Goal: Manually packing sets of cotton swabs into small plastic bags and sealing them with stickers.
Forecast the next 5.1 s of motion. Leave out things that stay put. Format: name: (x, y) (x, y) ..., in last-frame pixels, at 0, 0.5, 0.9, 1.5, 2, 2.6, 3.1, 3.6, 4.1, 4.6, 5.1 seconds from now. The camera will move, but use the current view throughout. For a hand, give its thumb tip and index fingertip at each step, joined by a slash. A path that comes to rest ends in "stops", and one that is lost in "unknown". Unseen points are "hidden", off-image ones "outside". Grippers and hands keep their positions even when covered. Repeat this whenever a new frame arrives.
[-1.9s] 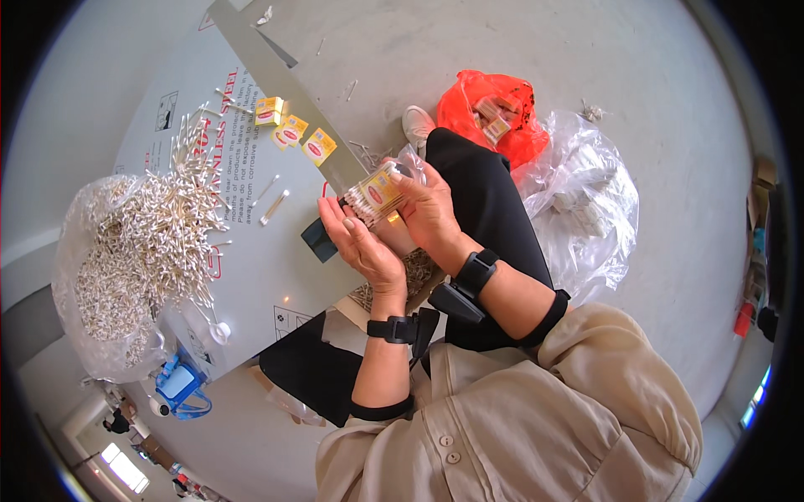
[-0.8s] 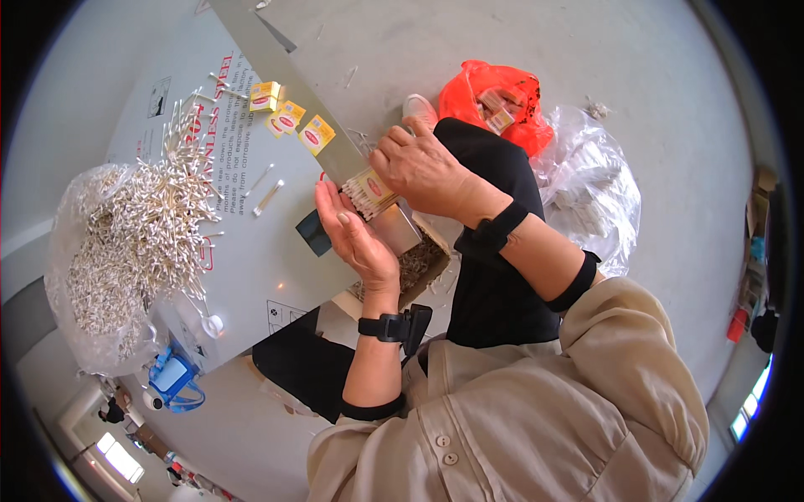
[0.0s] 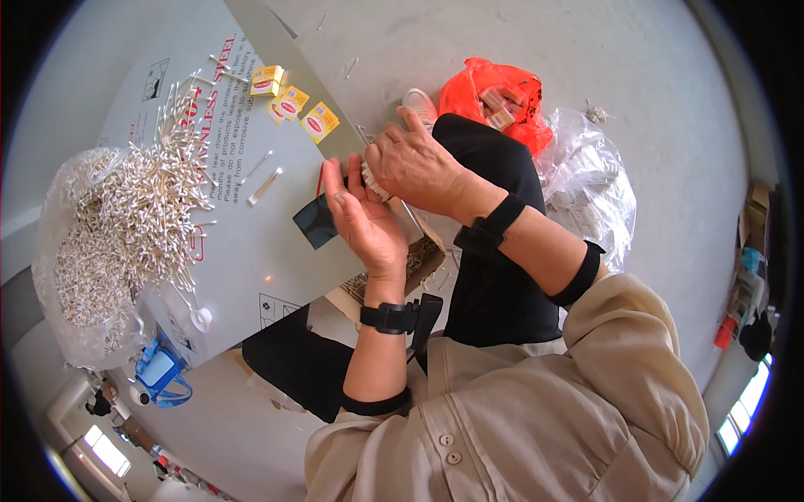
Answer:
small clear bag of cotton swabs with yellow label: (374, 179) (372, 179) (400, 162) (397, 166) (409, 154) (396, 163) (401, 157) stops
left hand: (335, 196)/(332, 160) (324, 197)/(332, 171) (321, 216)/(331, 184) (331, 195)/(336, 171) (446, 204)/(408, 148) (347, 215)/(325, 182) (336, 199)/(335, 178) (320, 177)/(333, 164) (317, 184)/(334, 173) (311, 182)/(334, 166) (426, 191)/(378, 141)
right hand: (388, 169)/(391, 160) (383, 165)/(391, 162) (433, 132)/(416, 116) (417, 126)/(387, 127) (464, 125)/(387, 134) (431, 125)/(407, 114) (409, 144)/(400, 125) (397, 151)/(394, 130) (398, 151)/(395, 131) (405, 147)/(398, 132) (443, 126)/(403, 124)

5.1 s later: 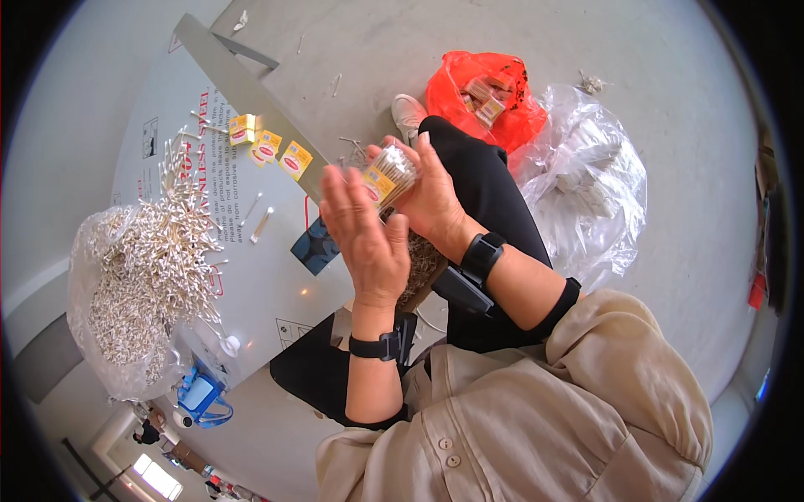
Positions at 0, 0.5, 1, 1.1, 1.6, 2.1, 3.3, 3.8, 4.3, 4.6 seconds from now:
small clear bag of cotton swabs with yellow label: (386, 177) (382, 180) (332, 183) (311, 194) (332, 180) (383, 170) (378, 182) (379, 180) (381, 180) (410, 154)
left hand: (398, 213)/(348, 171) (409, 216)/(355, 173) (353, 194)/(318, 167) (342, 197)/(319, 171) (355, 195)/(327, 169) (411, 215)/(368, 166) (312, 226)/(313, 206) (322, 217)/(311, 200) (370, 220)/(331, 192) (366, 193)/(351, 165)
right hand: (415, 138)/(378, 142) (440, 137)/(382, 151) (404, 167)/(373, 182) (395, 172)/(370, 185) (402, 154)/(366, 170) (411, 133)/(357, 151) (390, 149)/(377, 141) (398, 148)/(381, 145) (397, 149)/(379, 143) (422, 129)/(414, 117)

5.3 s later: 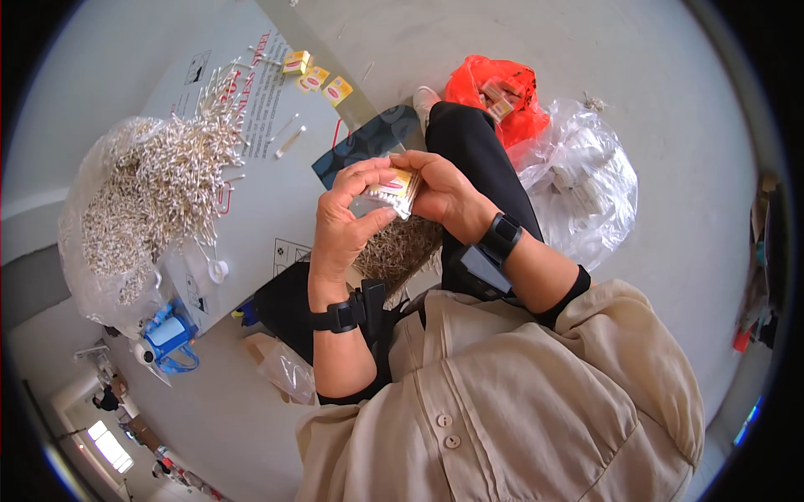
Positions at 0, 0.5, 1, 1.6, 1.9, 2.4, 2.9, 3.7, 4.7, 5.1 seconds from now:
small clear bag of cotton swabs with yellow label: (392, 192) (382, 226) (382, 228) (382, 230) (376, 232) (368, 219) (359, 219) (364, 225) (344, 226) (340, 226)
left hand: (393, 215)/(391, 175) (397, 252)/(385, 218) (390, 247)/(385, 228) (388, 250)/(381, 229) (377, 255)/(370, 231) (356, 221)/(354, 218) (350, 209)/(349, 209) (363, 217)/(359, 208) (370, 226)/(359, 208) (362, 223)/(351, 205)
right hand: (394, 151)/(385, 158) (377, 176)/(365, 188) (376, 183)/(364, 195) (376, 188)/(362, 199) (370, 188)/(356, 200) (376, 188)/(366, 198) (381, 214)/(370, 214) (380, 219)/(379, 220) (371, 222)/(363, 219) (373, 225)/(360, 221)

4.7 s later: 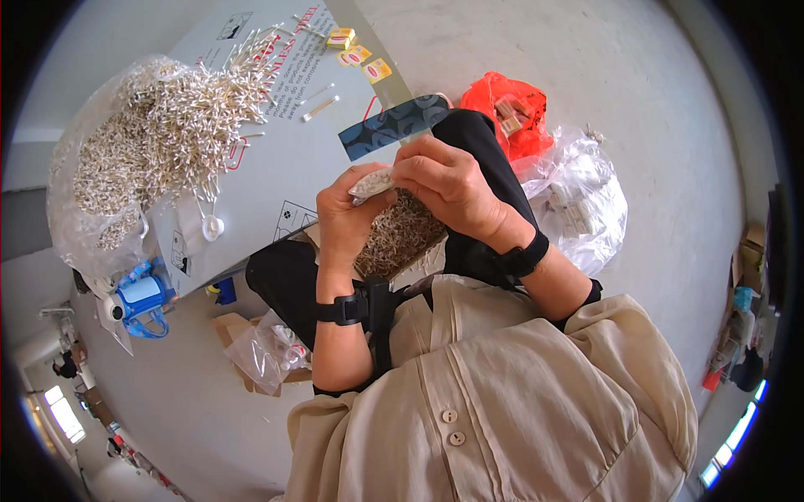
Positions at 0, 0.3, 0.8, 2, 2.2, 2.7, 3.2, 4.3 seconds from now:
small clear bag of cotton swabs with yellow label: (374, 184) (370, 184) (372, 183) (377, 172) (366, 159) (360, 158) (362, 155) (363, 150)
left hand: (396, 193)/(389, 172) (389, 188)/(383, 168) (394, 191)/(389, 172) (394, 187)/(384, 167) (375, 171)/(365, 150) (367, 170)/(356, 145) (359, 169)/(354, 148) (351, 151)/(351, 145)
right hand: (405, 183)/(402, 175) (406, 187)/(397, 178) (403, 188)/(391, 183) (392, 181)/(389, 172) (382, 168)/(378, 158) (378, 163)/(370, 154) (377, 162)/(366, 150) (376, 150)/(374, 143)

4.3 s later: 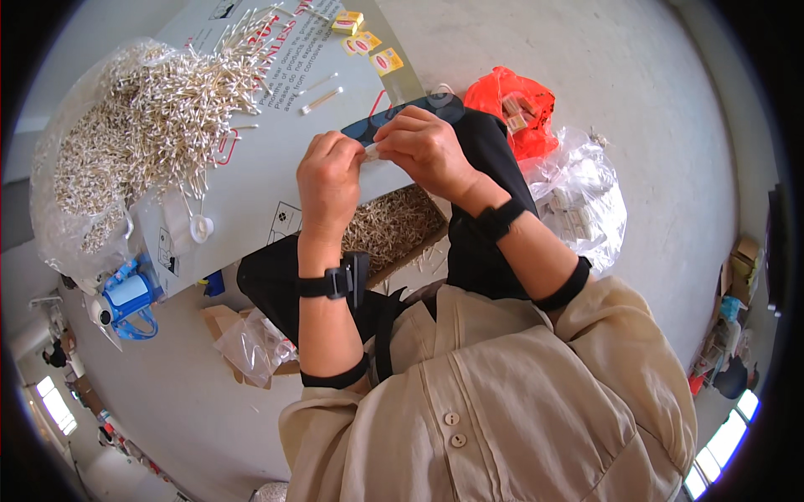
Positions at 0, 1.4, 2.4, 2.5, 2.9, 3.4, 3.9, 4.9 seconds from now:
left hand: (357, 152)/(358, 147) (360, 143)/(361, 141) (389, 144)/(382, 145) (390, 144)/(383, 145) (378, 164)/(372, 150) (371, 167)/(363, 155) (363, 157)/(360, 155) (363, 171)/(360, 172)
right hand: (385, 154)/(384, 146) (383, 152)/(384, 146) (392, 155)/(389, 138) (393, 155)/(389, 139) (396, 157)/(389, 138) (396, 161)/(392, 146) (391, 155)/(393, 148) (392, 171)/(392, 165)

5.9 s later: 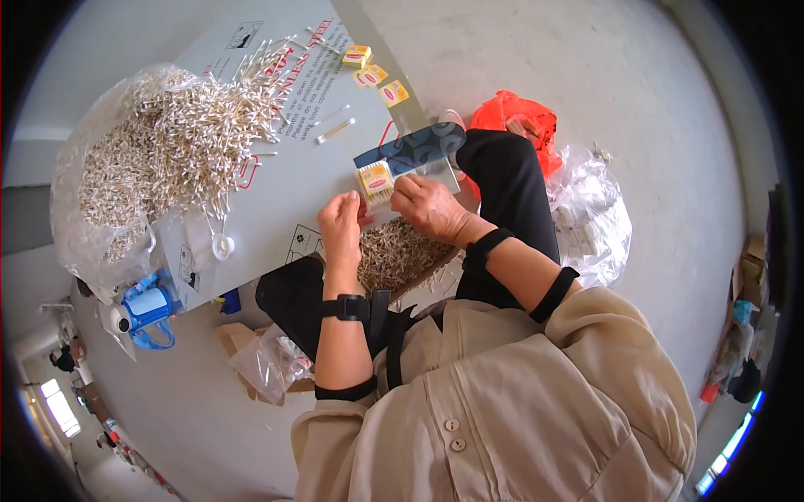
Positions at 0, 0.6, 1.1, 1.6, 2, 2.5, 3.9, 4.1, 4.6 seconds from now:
small clear bag of cotton swabs with yellow label: (376, 182) (380, 181) (386, 181) (401, 181) (399, 183) (402, 190) (405, 233) stops
left hand: (355, 192)/(357, 190) (385, 190)/(369, 200) (390, 203)/(382, 186) (380, 210)/(375, 186) (371, 207)/(372, 206) (365, 212)/(366, 219) (359, 256)/(359, 243) (358, 252)/(359, 239) (365, 247)/(361, 236)
right hand: (403, 214)/(404, 206) (399, 189)/(406, 187) (393, 189)/(388, 190) (402, 198)/(391, 184) (400, 198)/(390, 176) (413, 186)/(401, 146) (413, 221)/(413, 200) stops

